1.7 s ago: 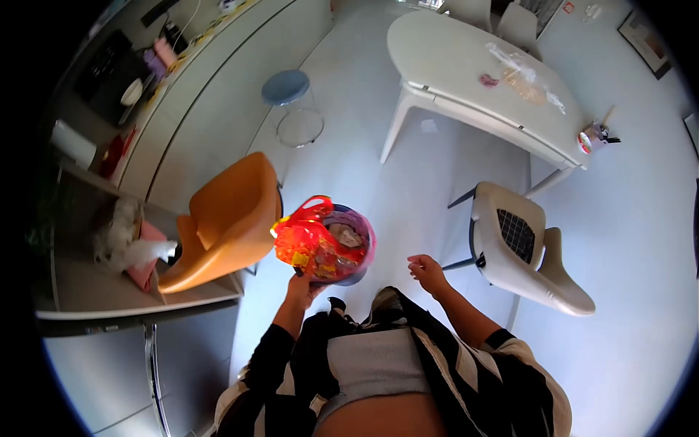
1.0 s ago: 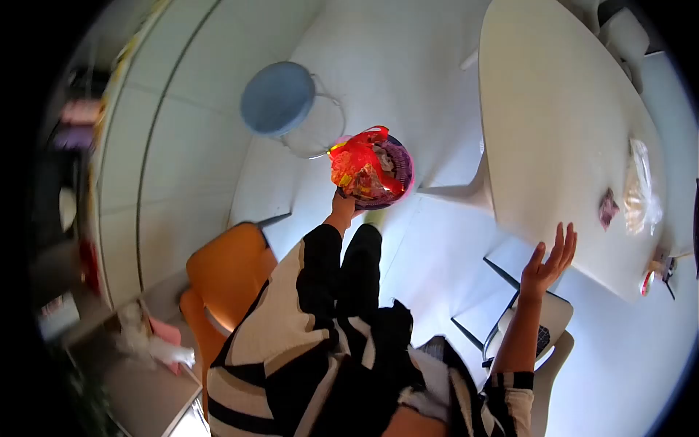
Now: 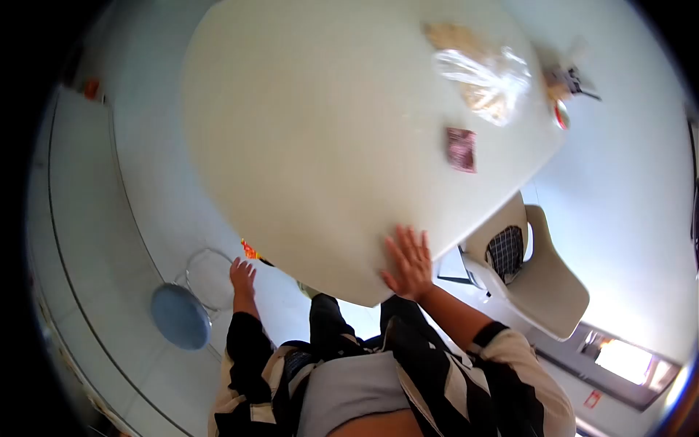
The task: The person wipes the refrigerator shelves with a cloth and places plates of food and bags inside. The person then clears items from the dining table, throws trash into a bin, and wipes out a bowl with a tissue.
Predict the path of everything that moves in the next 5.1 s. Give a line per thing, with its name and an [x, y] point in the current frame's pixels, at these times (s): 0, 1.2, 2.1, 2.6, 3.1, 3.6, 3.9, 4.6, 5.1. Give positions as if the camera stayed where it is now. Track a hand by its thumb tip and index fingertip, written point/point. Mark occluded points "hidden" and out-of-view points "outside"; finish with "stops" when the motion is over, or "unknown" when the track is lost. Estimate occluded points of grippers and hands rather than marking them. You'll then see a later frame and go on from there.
crumpled white tissue: [622, 241] [622, 241] [437, 143] [317, 250] [377, 233] [402, 288] [416, 322] [385, 259] [415, 268]
lilac utensil holder: [564, 82] [564, 82] [564, 82] [564, 82] [541, 65] [471, 30] [352, 11] outside outside
amber glass cup: [556, 93] [556, 93] [556, 93] [556, 93] [556, 93] [556, 93] [556, 93] [556, 93] [520, 78]
left hand: [242, 265]/[238, 260] [327, 259]/[323, 240] [357, 163]/[352, 149] [256, 278]/[241, 268] [317, 246]/[312, 238] [371, 289]/[354, 277] [404, 313]/[392, 306] [339, 255]/[335, 239] [363, 258]/[359, 245]
right hand: [385, 272]/[392, 238] [457, 76]/[457, 72] [430, 175]/[428, 166] [526, 86]/[522, 92] [524, 85]/[521, 92] [460, 37]/[458, 43] [367, 17]/[367, 22] [450, 109]/[450, 99] [494, 85]/[509, 79]

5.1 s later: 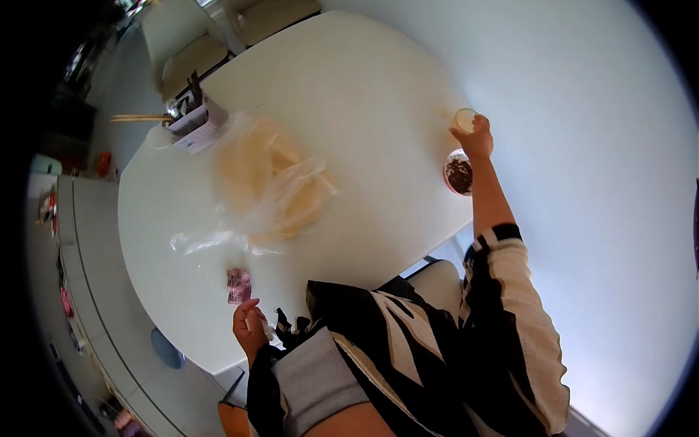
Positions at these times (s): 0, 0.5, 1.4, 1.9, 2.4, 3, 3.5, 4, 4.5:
crumpled white tissue: [268, 330] [252, 289] [287, 378] [330, 418] [303, 401] [312, 394] [287, 419] [233, 362] [256, 296]
amber glass cup: [464, 122] [297, 226] outside [208, 421] outside [194, 436] outside hidden hidden
left hand: [251, 310]/[252, 300] [246, 299]/[231, 285] [273, 394]/[274, 382] [324, 430]/[325, 422] [298, 419]/[296, 410] [302, 418]/[300, 411] [275, 428]/[277, 424] [219, 341]/[230, 342] [258, 285]/[262, 289]
right hand: [451, 130]/[477, 118] [334, 170]/[315, 146] [264, 383]/[238, 398] [214, 406]/[195, 400] outside/[182, 434] [198, 434]/[184, 427] [228, 431]/[221, 435] [252, 329]/[266, 324] [338, 286]/[343, 291]

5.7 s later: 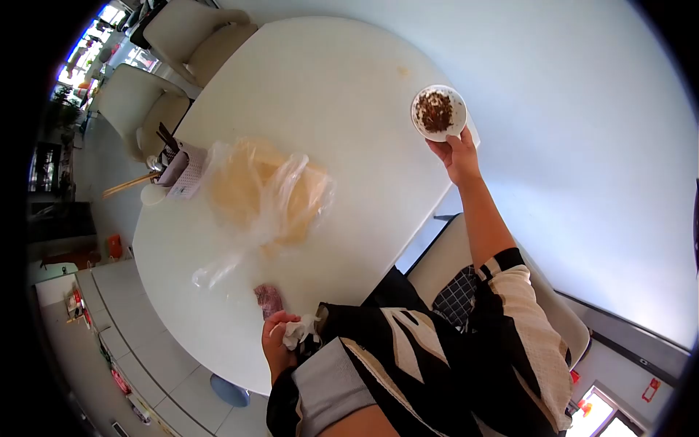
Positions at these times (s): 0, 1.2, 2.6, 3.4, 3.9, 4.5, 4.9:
crumpled white tissue: [299, 331] [508, 377] [661, 317] [678, 241] [680, 213] [680, 269] [671, 284]
red and white bowl with food scraps: [438, 113] outside [681, 325] [695, 261] [692, 261] [692, 270] [693, 282]
left hand: [278, 321]/[284, 315] [525, 377]/[525, 352] [669, 310]/[664, 313] [679, 238]/[678, 240] [681, 212]/[681, 213] [680, 269]/[681, 271] [671, 283]/[670, 285]
right hand: [447, 137]/[450, 119] [531, 384]/[543, 361] [664, 324]/[665, 320] [681, 268]/[679, 267] [677, 265]/[674, 267] [675, 270]/[671, 277] [675, 277]/[672, 285]

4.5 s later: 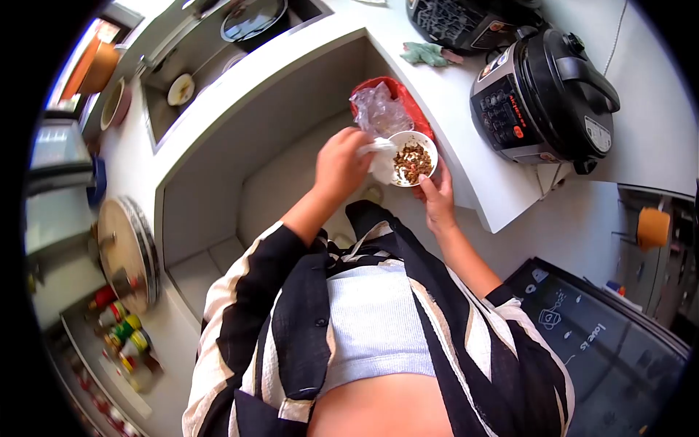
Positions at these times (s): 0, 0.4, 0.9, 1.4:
crumpled white tissue: [380, 156] [415, 123] [427, 133] [406, 142]
red and white bowl with food scraps: [410, 158] [411, 128] [420, 120] [418, 127]
left hand: [368, 155]/[369, 144] [413, 124]/[414, 118] [422, 127]/[432, 132] [402, 138]/[406, 140]
right hand: [420, 176]/[434, 157] [413, 143]/[433, 127] [414, 131]/[443, 130] [412, 135]/[437, 141]

